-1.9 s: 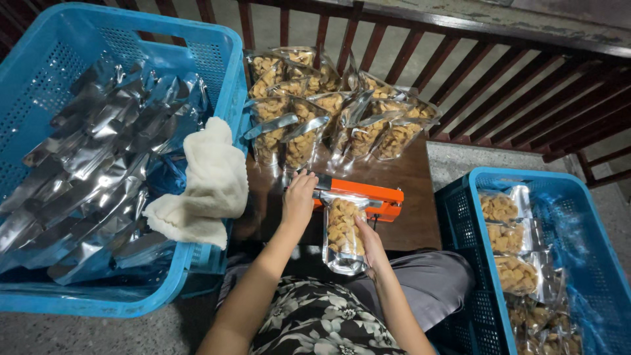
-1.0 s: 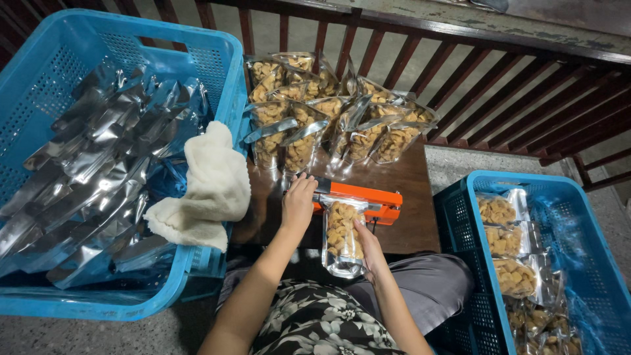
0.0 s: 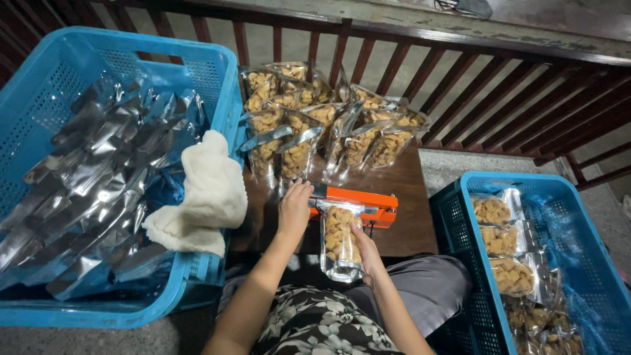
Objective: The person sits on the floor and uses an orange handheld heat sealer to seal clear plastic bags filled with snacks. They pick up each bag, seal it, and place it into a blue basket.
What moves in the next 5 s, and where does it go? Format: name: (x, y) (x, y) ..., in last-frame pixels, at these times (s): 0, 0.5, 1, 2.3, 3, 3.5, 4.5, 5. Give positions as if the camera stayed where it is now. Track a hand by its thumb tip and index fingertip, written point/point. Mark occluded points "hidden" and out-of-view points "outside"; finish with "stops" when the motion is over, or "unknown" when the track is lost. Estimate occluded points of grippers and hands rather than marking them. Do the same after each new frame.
clear snack bag: (341, 238) (356, 245) (440, 250) (525, 293) (533, 309) stops
clear snack bag: (358, 147) (358, 147) (358, 147) (358, 147) (367, 143) (368, 158) (339, 243) (343, 241)
left hand: (303, 198)/(311, 188) (330, 207)/(327, 202) (439, 265)/(435, 227) (507, 308)/(494, 293) (360, 130)/(360, 128) (378, 104)/(384, 98) (311, 196)/(316, 185) (308, 193)/(311, 191)
right hand: (353, 226)/(338, 228) (370, 234)/(351, 236) (460, 254)/(457, 246) (519, 299)/(540, 299) (412, 189)/(417, 176) (380, 177)/(413, 136) (347, 226)/(333, 225) (351, 226)/(340, 226)

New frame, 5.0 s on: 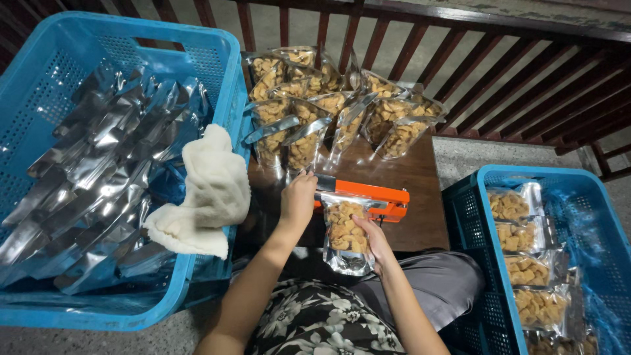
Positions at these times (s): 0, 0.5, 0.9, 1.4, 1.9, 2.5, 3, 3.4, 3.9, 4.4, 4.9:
clear snack bag: (347, 231) (347, 232) (348, 232) (348, 233) (350, 234) (396, 256) (547, 285) (565, 330) (567, 328) (560, 348) (560, 348)
clear snack bag: (402, 138) (402, 138) (402, 138) (402, 138) (402, 138) (402, 138) (402, 138) (402, 138) (402, 138) (414, 140) (423, 154)
left hand: (311, 183)/(314, 181) (310, 183)/(314, 181) (310, 182)/(314, 182) (309, 185)/(314, 182) (310, 186)/(315, 179) (380, 249)/(370, 226) (519, 313)/(522, 258) (558, 338)/(563, 327) (519, 321)/(516, 313) (409, 130)/(419, 114) (422, 118)/(439, 109)
right hand: (355, 217)/(343, 216) (355, 217)/(345, 215) (355, 218)/(345, 215) (354, 219)/(345, 214) (357, 219)/(344, 216) (406, 244)/(398, 230) (559, 293)/(597, 299) (558, 328)/(567, 338) (529, 318)/(547, 328) (449, 182)/(459, 171) (423, 171)/(466, 145)

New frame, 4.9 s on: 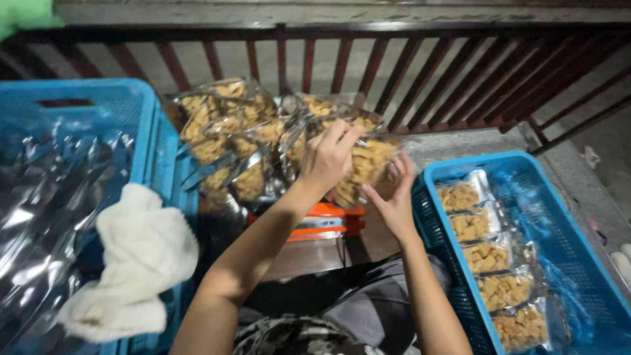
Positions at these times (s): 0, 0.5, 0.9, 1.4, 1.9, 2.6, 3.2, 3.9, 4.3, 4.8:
clear snack bag: (365, 170) (326, 281) (316, 261) (319, 258) (318, 258) (318, 260) (317, 261) (332, 273) (360, 288) (388, 287)
left hand: (347, 141)/(359, 131) (288, 214)/(287, 203) (273, 217)/(276, 206) (266, 219)/(273, 208) (264, 219)/(272, 211) (265, 215)/(273, 211) (265, 216)/(273, 211) (276, 219)/(282, 211) (318, 238)/(322, 223) (358, 235)/(357, 215)
right hand: (364, 189)/(398, 156) (325, 267)/(324, 253) (314, 249)/(316, 241) (317, 246)/(324, 235) (317, 247)/(327, 235) (316, 248)/(327, 237) (316, 248)/(325, 237) (335, 263)/(336, 247) (367, 276)/(368, 252) (388, 284)/(402, 249)

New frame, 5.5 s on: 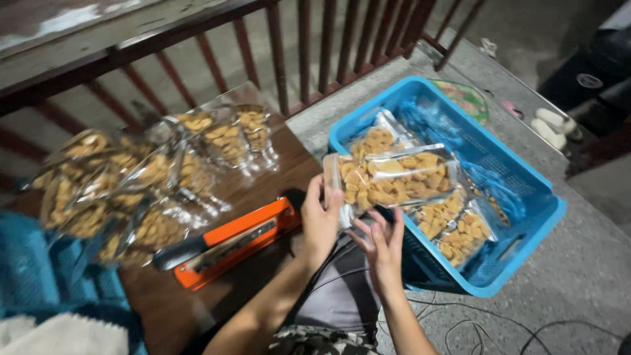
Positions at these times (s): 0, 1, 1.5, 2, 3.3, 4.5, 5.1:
orange heat sealer: (232, 242) (232, 242) (232, 242) (232, 242) (239, 246) (249, 238) (248, 238)
clear snack bag: (394, 179) (395, 121) (402, 125) stops
clear snack bag: (253, 128) (253, 128) (259, 132) (295, 177) (256, 288) stops
left hand: (340, 193)/(333, 179) (345, 168)/(344, 150) (256, 115)/(256, 111) (252, 163)/(258, 145) (172, 269)/(172, 258) (183, 263)/(183, 254) (181, 263)/(181, 253)
right hand: (377, 227)/(395, 209) (395, 122)/(413, 119) (312, 151)/(319, 129) (283, 200)/(307, 164) (241, 281)/(244, 273) stops

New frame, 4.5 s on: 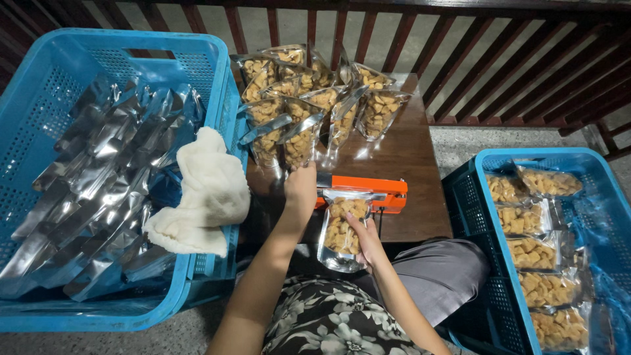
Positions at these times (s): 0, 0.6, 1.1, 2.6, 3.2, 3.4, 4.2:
orange heat sealer: (357, 191) (356, 191) (356, 191) (331, 190) stops
clear snack bag: (345, 230) (345, 230) (344, 230) (408, 247) (524, 233) (573, 210) (556, 199)
left hand: (306, 177)/(309, 171) (305, 177)/(308, 170) (304, 180)/(308, 170) (382, 197)/(397, 185) (501, 210)/(503, 213) (519, 193)/(507, 196) (415, 124)/(418, 112)
right hand: (349, 215)/(349, 214) (349, 215)/(348, 213) (348, 216)/(346, 213) (412, 243)/(411, 229) (508, 249)/(554, 234) (554, 255)/(582, 263) (557, 195)/(574, 202)

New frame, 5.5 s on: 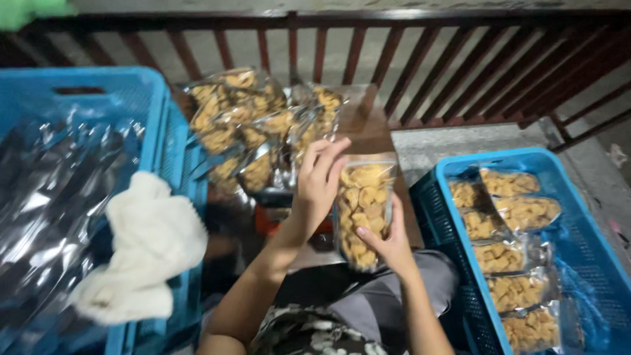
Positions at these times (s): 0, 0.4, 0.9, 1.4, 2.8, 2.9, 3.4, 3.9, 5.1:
orange heat sealer: (281, 221) (325, 208) (327, 209) (326, 210) (324, 210) (325, 210) (326, 209) (298, 208) (298, 208)
clear snack bag: (364, 212) (321, 260) (320, 250) (321, 250) (322, 250) (322, 250) (328, 253) (371, 273) (536, 252)
left hand: (344, 161)/(346, 144) (271, 213)/(278, 196) (271, 208)/(273, 200) (264, 211)/(271, 207) (266, 212)/(272, 205) (267, 211)/(272, 206) (278, 206)/(279, 200) (354, 210)/(356, 208) (495, 256)/(494, 254)
right hand: (359, 231)/(384, 192) (328, 256)/(327, 245) (324, 245)/(329, 238) (323, 245)/(332, 237) (324, 246)/(332, 238) (324, 246)/(332, 238) (331, 251)/(332, 243) (383, 283)/(384, 256) (578, 254)/(587, 259)

